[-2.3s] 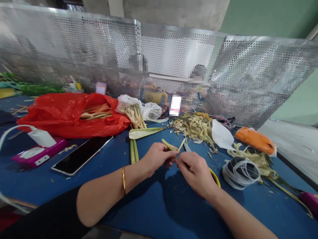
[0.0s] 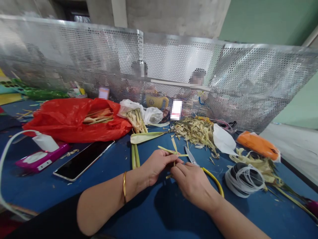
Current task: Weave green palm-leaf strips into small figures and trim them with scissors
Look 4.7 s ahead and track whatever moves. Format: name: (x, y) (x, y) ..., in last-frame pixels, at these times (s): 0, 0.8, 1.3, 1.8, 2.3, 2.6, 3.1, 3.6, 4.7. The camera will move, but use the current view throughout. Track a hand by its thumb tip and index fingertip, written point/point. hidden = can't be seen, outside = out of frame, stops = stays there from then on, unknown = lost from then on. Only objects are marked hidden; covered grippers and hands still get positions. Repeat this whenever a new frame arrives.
woven green palm-leaf figure: (176, 156) (178, 158) (177, 157) (180, 166) (180, 167) (182, 173) (177, 156) (181, 154) (179, 152)
left hand: (183, 158)/(183, 164) (185, 158)/(179, 163) (182, 151)/(180, 161) (188, 162)/(183, 170) (186, 157)/(187, 175) (187, 178)/(182, 187) (178, 145)/(183, 158) (177, 146)/(177, 152) (180, 153)/(184, 153)
right hand: (175, 174)/(175, 181) (179, 162)/(187, 175) (184, 161)/(190, 174) (183, 154)/(185, 163) (191, 148)/(190, 145) (180, 161)/(183, 171) (189, 152)/(188, 154) (191, 154)/(187, 158) (189, 154)/(186, 153)

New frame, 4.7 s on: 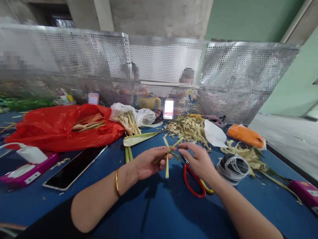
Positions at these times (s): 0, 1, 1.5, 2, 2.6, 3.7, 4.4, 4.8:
woven green palm-leaf figure: (170, 149) (171, 153) (167, 151) (167, 155) (172, 174) (171, 156) (168, 157) (173, 158)
left hand: (171, 150)/(175, 150) (172, 153)/(174, 154) (168, 148)/(171, 148) (174, 154)/(172, 155) (178, 168)/(175, 182) (177, 158)/(178, 159) (177, 163)/(181, 158) (175, 159)/(177, 156)
right hand: (180, 150)/(177, 150) (175, 159)/(175, 166) (177, 156)/(174, 152) (169, 169)/(165, 172) (177, 152)/(178, 158) (173, 159)/(172, 164) (168, 168)/(165, 171) (175, 156)/(177, 161)

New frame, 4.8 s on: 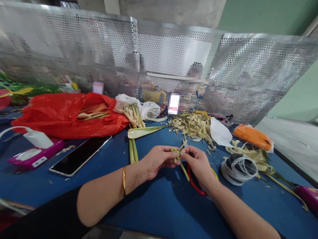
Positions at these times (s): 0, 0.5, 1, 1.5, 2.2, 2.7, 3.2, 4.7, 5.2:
left hand: (180, 155)/(182, 152) (178, 153)/(175, 152) (181, 155)/(184, 158) (180, 152)/(178, 150) (180, 158)/(176, 153) (179, 156)/(176, 152) (177, 159)/(176, 154) (176, 157)/(179, 151) (177, 159)/(182, 153)
right hand: (180, 152)/(182, 157) (178, 160)/(171, 161) (183, 149)/(188, 158) (183, 149)/(183, 149) (179, 154)/(181, 157) (178, 156)/(180, 161) (178, 156)/(182, 162) (180, 154)/(180, 158) (179, 155)/(180, 158)

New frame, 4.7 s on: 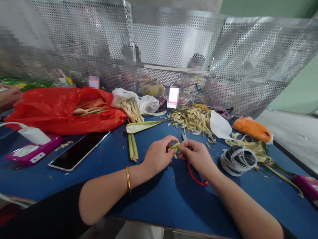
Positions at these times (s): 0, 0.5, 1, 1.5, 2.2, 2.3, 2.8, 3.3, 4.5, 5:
woven green palm-leaf figure: (176, 147) (177, 149) (176, 145) (177, 148) (180, 156) (180, 157) (179, 158) (177, 149) (175, 145) (175, 145)
left hand: (176, 150)/(179, 145) (176, 152)/(182, 146) (178, 148)/(177, 141) (179, 150)/(178, 147) (182, 160)/(182, 161) (183, 161)/(182, 163) (189, 160)/(183, 165) (184, 152)/(179, 156) (180, 149)/(177, 153) (182, 145)/(180, 149)
right hand: (180, 147)/(180, 151) (179, 148)/(180, 151) (182, 147)/(180, 149) (182, 148)/(181, 149) (179, 149)/(180, 151) (179, 149)/(182, 151) (178, 146)/(180, 150) (182, 139)/(184, 146) (172, 159)/(169, 156) (177, 160)/(171, 160)

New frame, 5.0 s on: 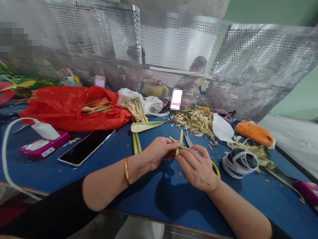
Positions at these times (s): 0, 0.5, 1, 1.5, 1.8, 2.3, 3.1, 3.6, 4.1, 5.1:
woven green palm-leaf figure: (179, 145) (176, 142) (177, 143) (182, 151) (182, 153) (181, 158) (179, 140) (177, 144) (181, 154) (183, 145)
left hand: (186, 146)/(183, 149) (181, 139)/(181, 144) (183, 143)/(180, 145) (189, 151)/(183, 156) (188, 155)/(183, 160) (188, 156)/(181, 165) (183, 144)/(183, 142) (183, 146)/(181, 142) (190, 151)/(187, 156) (187, 152)/(188, 152)
right hand: (180, 160)/(174, 159) (182, 146)/(185, 152) (182, 152)/(189, 164) (185, 141)/(188, 148) (185, 143)/(184, 147) (184, 145)/(187, 151) (173, 151)/(174, 162) (174, 157)/(179, 168) (184, 142)/(186, 150) (185, 142)/(187, 147)

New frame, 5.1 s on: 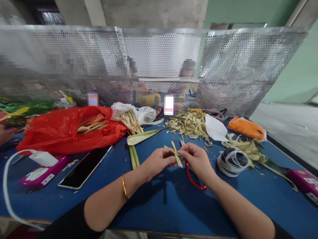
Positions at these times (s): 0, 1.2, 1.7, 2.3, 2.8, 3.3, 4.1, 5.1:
woven green palm-leaf figure: (176, 153) (173, 151) (173, 149) (167, 146) (167, 146) (167, 146) (167, 146) hidden
pale dried leaf piece: hidden hidden hidden hidden hidden (268, 136) (258, 149) (231, 143)
left hand: (180, 160)/(182, 159) (178, 152)/(173, 164) (173, 152)/(173, 159) (158, 145)/(160, 139) (183, 165)/(184, 161) (183, 166)/(184, 164) (183, 169)/(184, 168) (201, 152)/(196, 140)
right hand: (178, 150)/(181, 154) (176, 156)/(172, 155) (179, 155)/(173, 150) (199, 182)/(191, 174) (260, 154)/(257, 156) (263, 136)/(261, 142) (263, 158)/(258, 161) (242, 122)/(241, 126)

